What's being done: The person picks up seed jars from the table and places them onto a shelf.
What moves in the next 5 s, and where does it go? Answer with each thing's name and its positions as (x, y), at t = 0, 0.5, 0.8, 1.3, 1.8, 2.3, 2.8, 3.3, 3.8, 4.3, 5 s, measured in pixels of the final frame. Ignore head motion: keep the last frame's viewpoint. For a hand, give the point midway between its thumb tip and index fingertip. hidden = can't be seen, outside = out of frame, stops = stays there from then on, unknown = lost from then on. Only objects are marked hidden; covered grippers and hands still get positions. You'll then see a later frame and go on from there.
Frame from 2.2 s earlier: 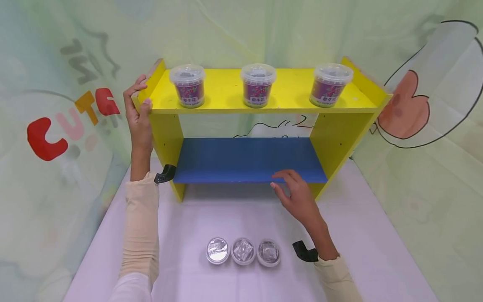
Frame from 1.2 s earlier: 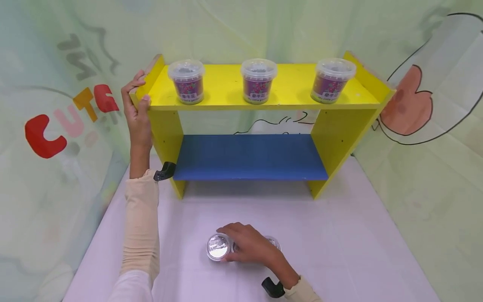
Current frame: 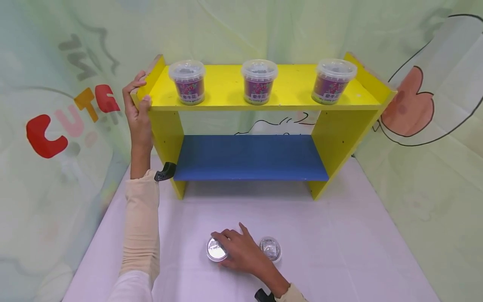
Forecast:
small clear seed jar with pink label: (218, 249) (216, 246) (215, 237) (216, 221) (217, 209) (215, 202) (215, 193) (207, 175) (204, 171) (202, 167) (200, 165)
right hand: (227, 248) (225, 243) (225, 234) (225, 218) (225, 207) (225, 198) (222, 189) (220, 173) (218, 169) stops

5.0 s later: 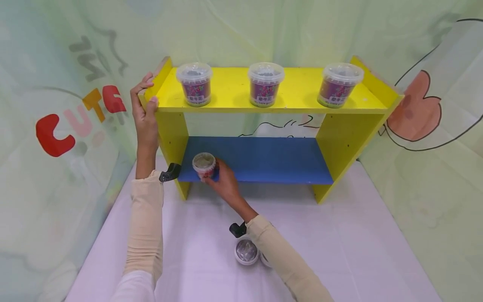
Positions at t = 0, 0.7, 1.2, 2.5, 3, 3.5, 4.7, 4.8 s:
small clear seed jar with pink label: (247, 252) (247, 252) (247, 252) (247, 252) (247, 252) (246, 250) (244, 245) (244, 242)
right hand: (219, 169) (219, 171) (218, 171) (243, 190) (249, 233) (255, 251) (252, 245) (252, 240)

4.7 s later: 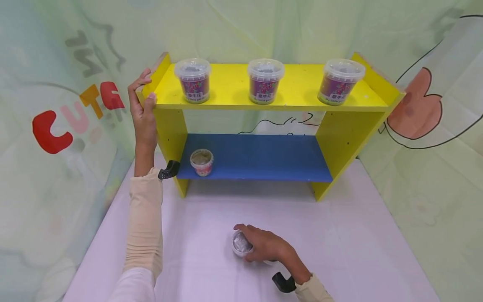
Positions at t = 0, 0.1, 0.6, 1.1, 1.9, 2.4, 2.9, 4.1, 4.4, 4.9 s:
small clear seed jar with pink label: (243, 243) (243, 240) (244, 225) (247, 215) (250, 207) (253, 202) (256, 194) (256, 165) stops
right hand: (251, 243) (251, 238) (251, 221) (254, 211) (258, 202) (264, 195) (267, 188) (268, 165) (266, 167) (267, 169)

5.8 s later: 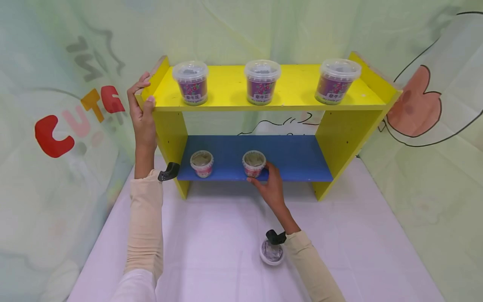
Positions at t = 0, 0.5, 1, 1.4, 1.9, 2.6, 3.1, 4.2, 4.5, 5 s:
small clear seed jar with pink label: (272, 252) (272, 252) (272, 252) (272, 252) (272, 252) (272, 251) (273, 251) (276, 234) (283, 223) (295, 205)
right hand: (267, 170) (271, 174) (276, 180) (282, 192) (274, 229) (276, 246) (276, 250) (282, 227) (288, 218) (307, 200)

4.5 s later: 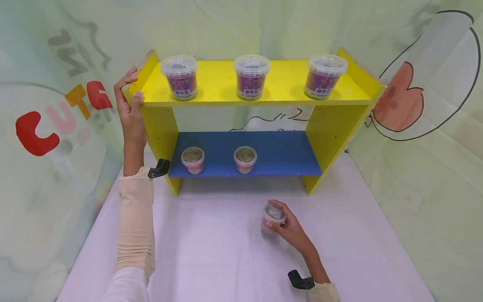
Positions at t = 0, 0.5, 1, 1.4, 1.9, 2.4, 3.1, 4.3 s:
small clear seed jar with pink label: (274, 217) (285, 199) (290, 189) (302, 169) (298, 162) stops
right hand: (279, 212) (297, 195) (303, 184) (313, 166) (310, 161) (307, 165) stops

